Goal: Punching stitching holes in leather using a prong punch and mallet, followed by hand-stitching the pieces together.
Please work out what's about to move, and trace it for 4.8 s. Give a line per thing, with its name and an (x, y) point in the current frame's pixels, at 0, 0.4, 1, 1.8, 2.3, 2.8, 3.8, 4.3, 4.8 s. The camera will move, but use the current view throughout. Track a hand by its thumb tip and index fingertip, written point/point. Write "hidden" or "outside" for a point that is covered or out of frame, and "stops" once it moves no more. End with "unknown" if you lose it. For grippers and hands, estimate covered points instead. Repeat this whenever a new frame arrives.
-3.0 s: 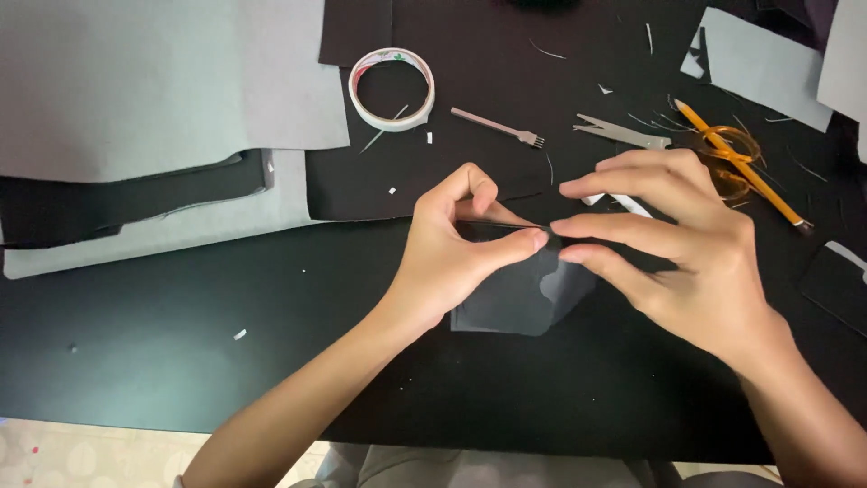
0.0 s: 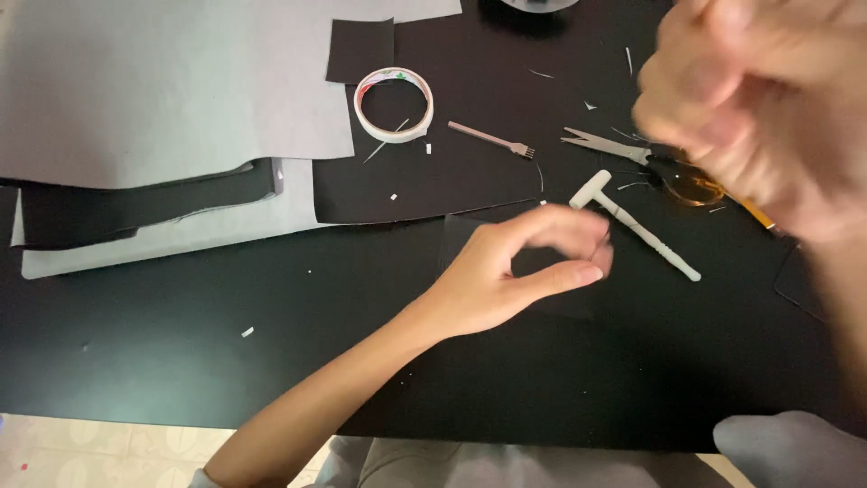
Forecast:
thin black sewing thread: hidden (520, 234) (533, 223) (548, 210) (587, 222) (554, 213) (512, 209) (511, 227) hidden
left hand: (586, 271)/(595, 239) (433, 282)/(447, 304) (547, 243)/(547, 242) (490, 242)/(493, 229) (538, 262)/(544, 236) (514, 231)/(524, 246) (496, 197)/(513, 190) (487, 197)/(500, 212) (484, 206)/(473, 245)

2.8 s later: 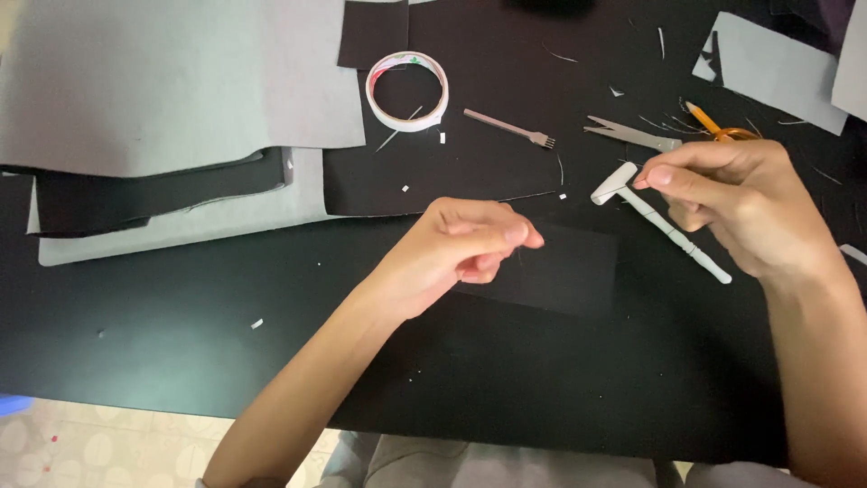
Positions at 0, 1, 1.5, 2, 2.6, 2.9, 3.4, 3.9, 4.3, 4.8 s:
thin black sewing thread: (569, 214) (523, 210) (522, 230) hidden hidden hidden (533, 238) (537, 217) (513, 215) hidden
left hand: (524, 234)/(535, 250) (507, 198)/(525, 190) (497, 198)/(510, 215) (493, 207)/(479, 249) (513, 220)/(499, 251) (536, 256)/(501, 271) (526, 254)/(493, 265) (498, 198)/(507, 204) (458, 192)/(463, 205) (468, 378)/(435, 380)
right hand: (655, 172)/(642, 182) (532, 229)/(508, 233) (537, 250)/(522, 247) (524, 248)/(526, 246) (526, 256)/(521, 258) (531, 272)/(524, 271) (555, 244)/(554, 240) (574, 222)/(573, 211) (562, 231)/(558, 227) (658, 206)/(653, 174)

